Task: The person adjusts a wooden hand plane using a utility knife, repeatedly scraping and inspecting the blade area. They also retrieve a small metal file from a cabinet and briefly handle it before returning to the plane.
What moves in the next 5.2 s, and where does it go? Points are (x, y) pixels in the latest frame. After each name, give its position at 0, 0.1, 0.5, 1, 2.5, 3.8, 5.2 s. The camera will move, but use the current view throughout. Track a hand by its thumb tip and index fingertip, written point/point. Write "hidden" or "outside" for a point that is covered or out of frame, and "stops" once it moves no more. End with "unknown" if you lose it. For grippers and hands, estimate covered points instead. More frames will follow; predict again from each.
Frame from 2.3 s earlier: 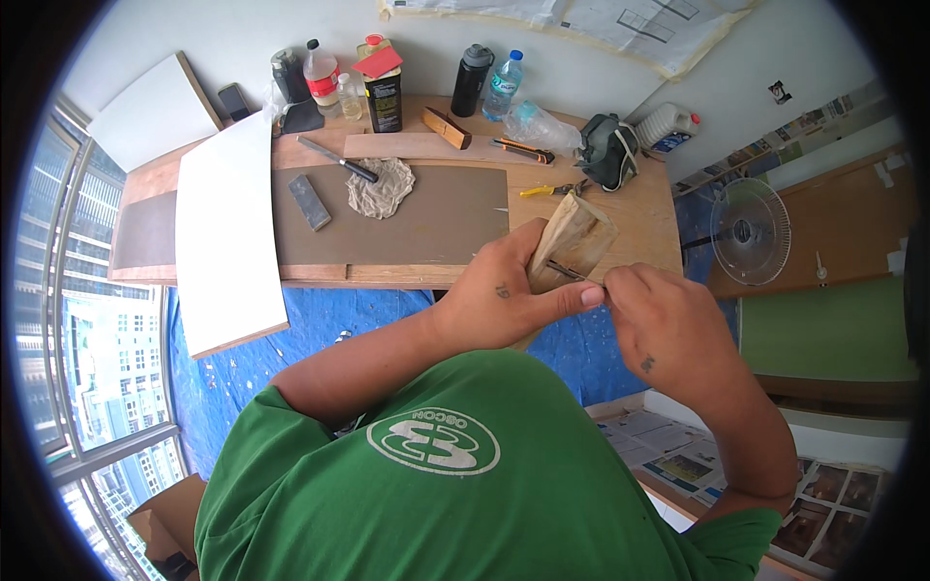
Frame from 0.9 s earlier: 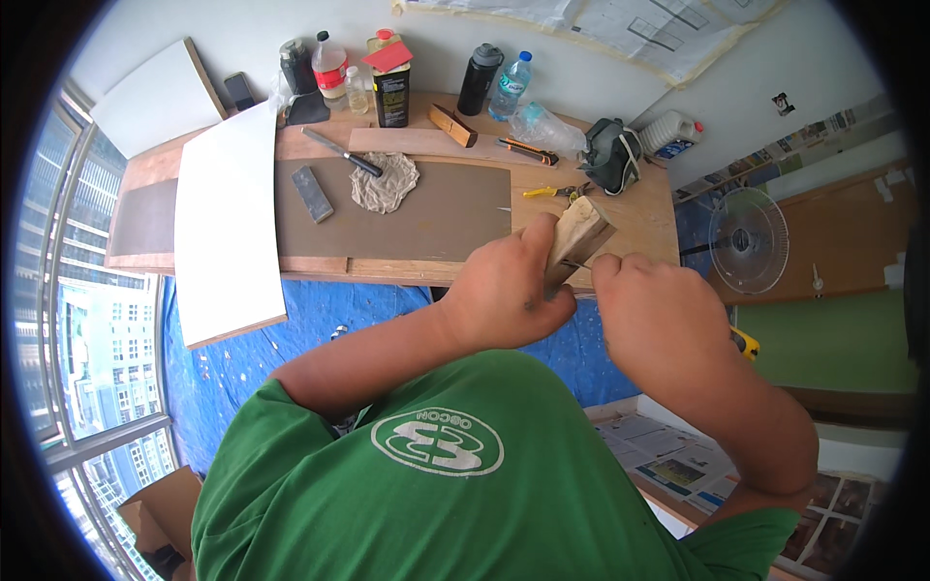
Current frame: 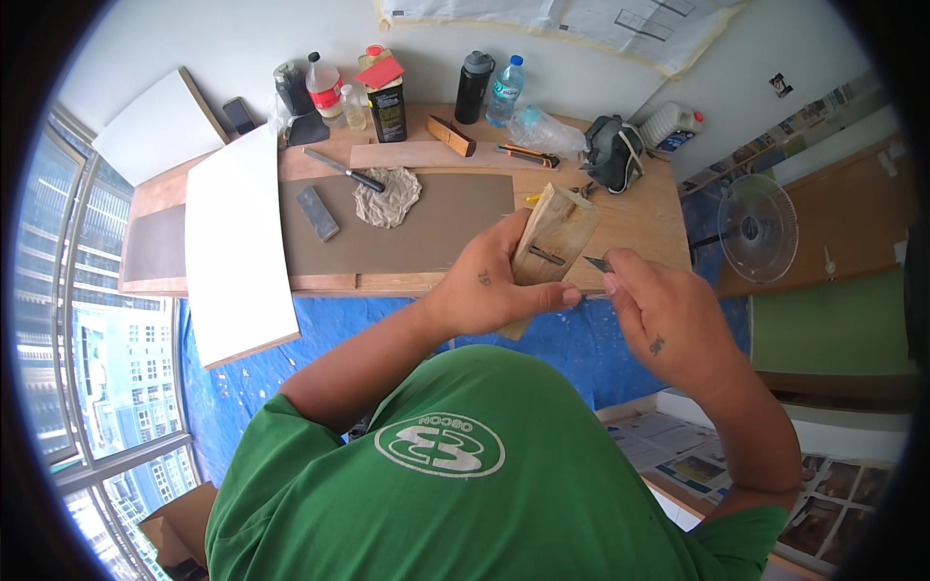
wooden hand plane: (552, 244) (558, 246) (567, 250) (567, 252) (556, 253) (635, 293) (664, 257)
yellow and black utility knife: (599, 264) (600, 268) hidden hidden (640, 261) (628, 382) (619, 376)
left hand: (572, 298)/(564, 238) (582, 300)/(575, 235) (594, 291)/(584, 243) (595, 288)/(582, 250) (573, 287)/(566, 243) (615, 268)/(610, 241) (644, 268)/(668, 212)
right hand: (614, 289)/(617, 276) (613, 295)/(615, 279) (609, 298)/(604, 281) (610, 299)/(603, 285) (651, 288)/(658, 292) (618, 348)/(608, 337) (655, 328)/(640, 333)

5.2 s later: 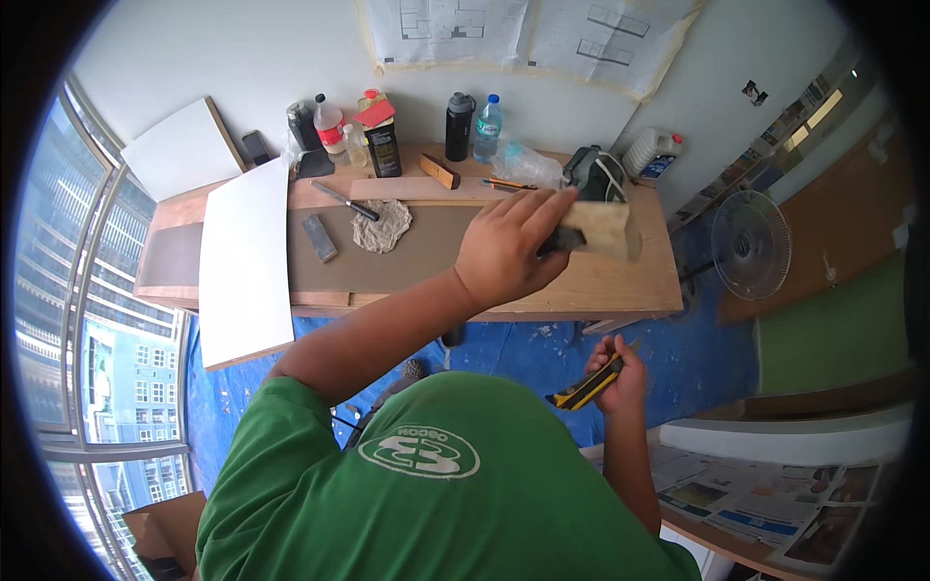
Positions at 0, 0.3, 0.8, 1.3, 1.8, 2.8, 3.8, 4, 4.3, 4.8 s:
wooden hand plane: (584, 229) (589, 183) (608, 186) (617, 191) (617, 193) (619, 178) (644, 285) (682, 293) (680, 290) (682, 301)
yellow and black utility knife: (590, 383) (588, 382) (628, 305) (620, 296) (624, 310) (691, 306) (731, 316) (753, 324) (751, 314) (750, 290)
left hand: (570, 244)/(577, 184) (572, 218)/(558, 157) (594, 229)/(568, 189) (588, 224)/(584, 164) (592, 223)/(582, 169) (610, 225)/(592, 184) (575, 349)/(598, 301) (452, 364)/(489, 336) (468, 371)/(488, 357) (505, 417)/(533, 380)
right hand: (625, 333)/(609, 338) (599, 353)/(582, 359) (624, 317)/(621, 279) (625, 278)/(607, 258) (639, 298)/(613, 278) (705, 322)/(679, 284) (714, 309)/(715, 276) (735, 310)/(742, 290) (737, 301)/(739, 282) (742, 279)/(734, 260)

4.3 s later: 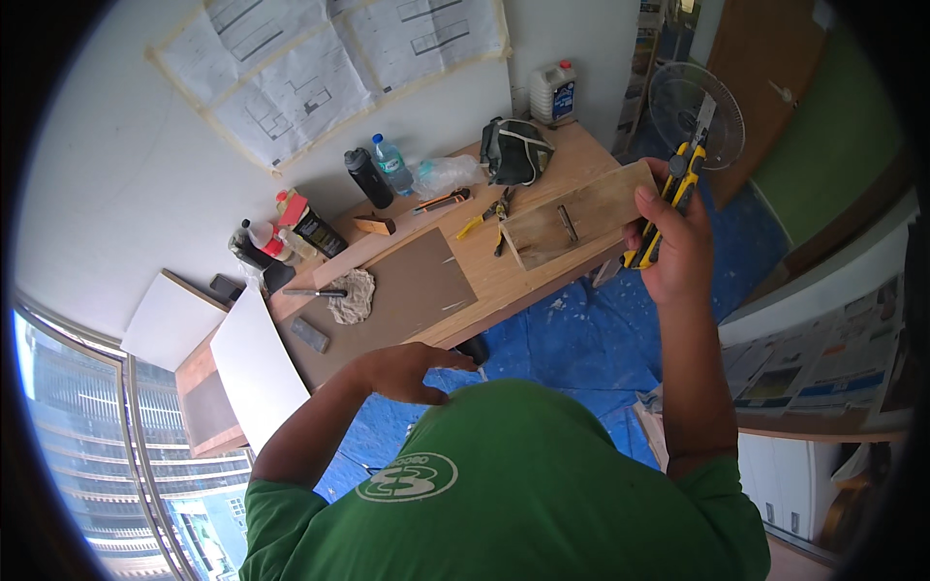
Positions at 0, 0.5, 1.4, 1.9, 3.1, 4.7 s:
wooden hand plane: (578, 216) (582, 227) (532, 260) (455, 224) (451, 222) (453, 229)
yellow and black utility knife: (674, 192) (653, 168) (686, 110) (631, 218) (567, 262) (515, 277)
left hand: (447, 391)/(462, 370) (479, 420)/(499, 374) (436, 336)/(564, 270) (397, 234)/(490, 229) (412, 248)/(471, 221) (387, 243)/(468, 229)
right hand: (644, 189)/(644, 166) (632, 164)/(618, 150) (699, 80)/(625, 68) (619, 249)/(611, 186) (589, 295)/(558, 235) (540, 301)/(511, 253)

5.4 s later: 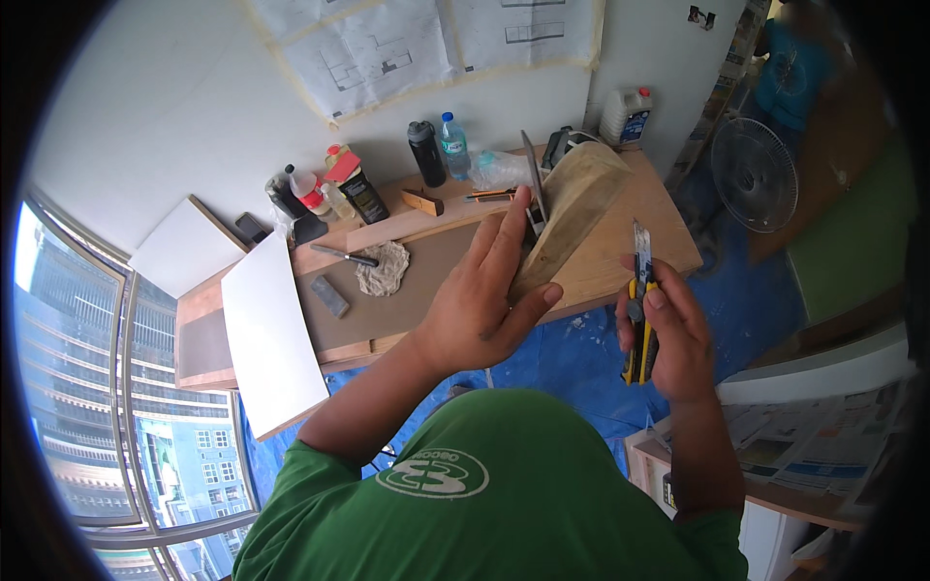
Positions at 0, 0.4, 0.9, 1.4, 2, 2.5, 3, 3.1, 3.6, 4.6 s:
wooden hand plane: (567, 215) (585, 232) (596, 243) (540, 209) (529, 231) (532, 232) (535, 227) (532, 225) (522, 223) (524, 231)
yellow and black utility knife: (641, 308) (640, 339) (629, 339) (625, 344) (568, 308) (548, 293) (566, 283) (580, 285) (584, 280) (527, 286)
left hand: (547, 294)/(530, 205) (522, 271)/(523, 178) (534, 283)/(525, 182) (522, 248)/(565, 245) (544, 315)/(544, 256) (551, 313)/(546, 268) (553, 307)/(547, 265) (550, 303)/(546, 256) (533, 300)/(547, 238) (547, 306)/(542, 278)
right hand: (650, 292)/(627, 263) (670, 291)/(642, 273) (653, 296)/(629, 285) (655, 292)/(632, 288) (577, 328)/(578, 298) (574, 318)/(564, 272) (578, 309)/(581, 272) (582, 308)/(589, 278) (589, 298)/(586, 274) (573, 329)/(546, 284)

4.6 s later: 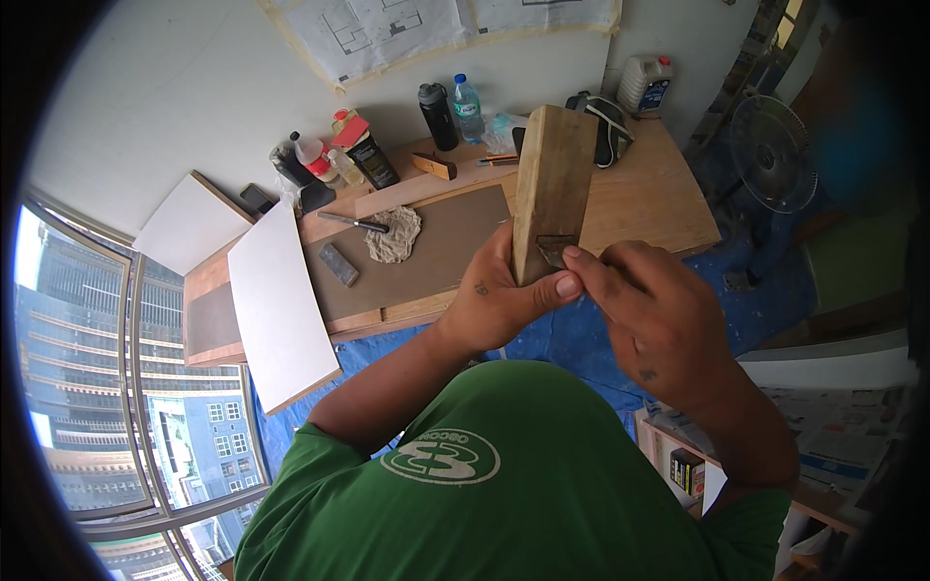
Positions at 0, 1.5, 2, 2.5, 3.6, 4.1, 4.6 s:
yellow and black utility knife: (557, 257) (557, 251) (557, 248) (554, 247) (554, 252) (577, 255) (570, 255)
left hand: (579, 279)/(570, 248) (580, 272)/(570, 241) (580, 264)/(569, 240) (573, 265)/(562, 233) (566, 266)/(557, 236) (576, 265)/(559, 227) (580, 276)/(563, 229)
right hand: (604, 306)/(578, 255) (603, 302)/(578, 252) (604, 300)/(579, 248) (600, 303)/(578, 250) (598, 313)/(579, 255) (608, 303)/(596, 245) (610, 298)/(594, 253)

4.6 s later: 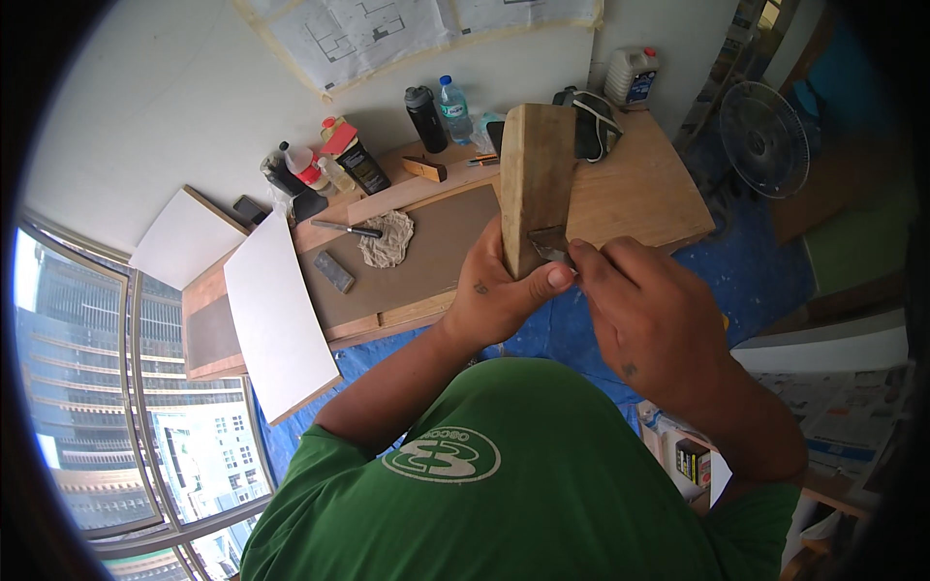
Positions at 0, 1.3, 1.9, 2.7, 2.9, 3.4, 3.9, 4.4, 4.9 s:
wooden hand plane: (536, 190) (541, 202) (535, 195) (534, 190) (534, 193) (538, 189) (532, 191) (541, 194) (512, 190)
yellow and black utility knife: (558, 253) (564, 258) (555, 254) (553, 246) (551, 245) (560, 243) (551, 244) (563, 246) (666, 305)
left hand: (569, 273)/(551, 227) (572, 270)/(555, 243) (571, 271)/(556, 231) (569, 257)/(553, 223) (569, 253)/(553, 232) (575, 257)/(558, 237) (567, 253)/(553, 236) (572, 258)/(553, 237) (536, 265)/(536, 222)
right hand: (601, 294)/(582, 249) (606, 301)/(587, 257) (601, 297)/(583, 253) (599, 293)/(580, 245) (598, 292)/(582, 246) (601, 285)/(584, 243) (596, 286)/(577, 245) (600, 289)/(586, 250) (654, 270)/(648, 267)

